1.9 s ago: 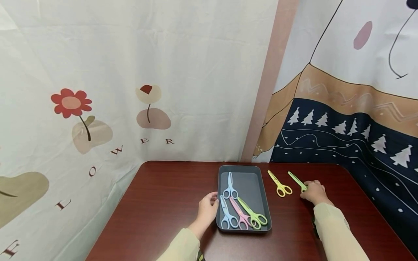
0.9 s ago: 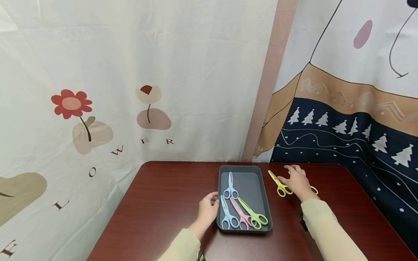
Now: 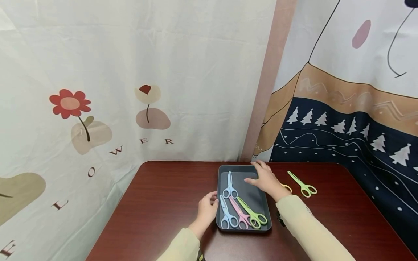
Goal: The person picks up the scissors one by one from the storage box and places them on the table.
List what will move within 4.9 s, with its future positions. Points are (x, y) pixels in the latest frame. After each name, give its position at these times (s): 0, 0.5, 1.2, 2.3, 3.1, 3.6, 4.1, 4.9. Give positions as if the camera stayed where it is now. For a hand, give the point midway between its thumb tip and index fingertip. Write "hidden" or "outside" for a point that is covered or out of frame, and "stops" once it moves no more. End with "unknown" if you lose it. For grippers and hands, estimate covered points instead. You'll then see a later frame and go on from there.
right hand: (243, 171) (230, 173) (225, 185) (221, 193) (222, 195) (224, 194) (222, 195) (219, 192)

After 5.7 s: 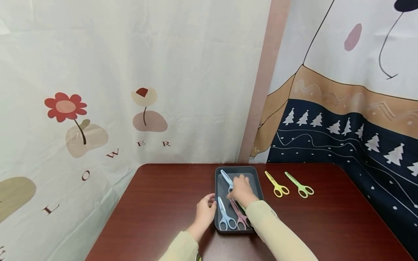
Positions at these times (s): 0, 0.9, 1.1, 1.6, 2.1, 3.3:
light blue scissors: (230, 182) (245, 181) (249, 181) (259, 180) (270, 179) (293, 179)
right hand: (225, 191) (241, 190) (245, 189) (255, 188) (266, 187) (291, 187)

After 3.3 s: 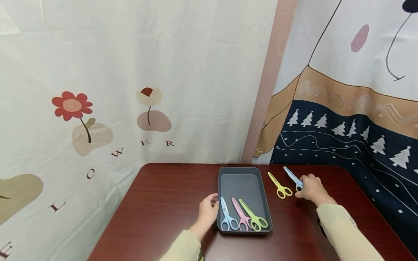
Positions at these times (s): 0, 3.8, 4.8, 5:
light blue scissors: (297, 181) hidden (328, 189) (328, 189)

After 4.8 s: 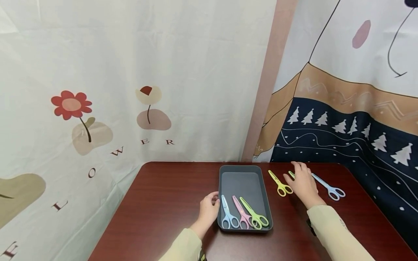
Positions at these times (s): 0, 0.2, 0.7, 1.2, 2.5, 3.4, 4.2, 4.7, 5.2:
green scissors: (253, 214) (253, 214) (253, 214) (253, 214) (251, 212) (251, 212) (251, 201) (257, 194) (269, 190)
right hand: (284, 169) (274, 171) (254, 181) (242, 194) (247, 219) (250, 221) (247, 209) (255, 202) (266, 199)

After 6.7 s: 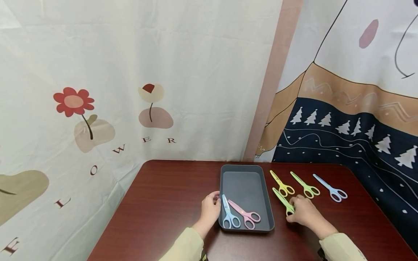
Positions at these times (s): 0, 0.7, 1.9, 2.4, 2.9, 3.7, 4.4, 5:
right hand: (284, 213) (285, 217) (285, 220) (284, 220) (284, 219) (268, 199) (254, 195) (239, 204)

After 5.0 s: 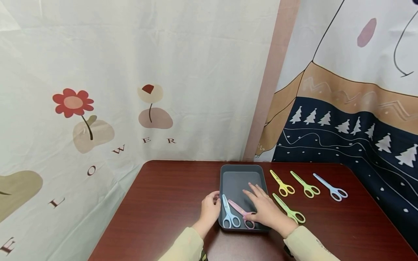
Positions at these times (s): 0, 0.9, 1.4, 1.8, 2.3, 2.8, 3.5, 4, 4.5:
pink scissors: (244, 212) (244, 213) (246, 211) (247, 210) (247, 210) (247, 209) (250, 201) (260, 194) (275, 192)
right hand: (238, 204) (239, 216) (243, 218) (245, 218) (245, 217) (245, 216) (247, 209) (258, 202) (273, 201)

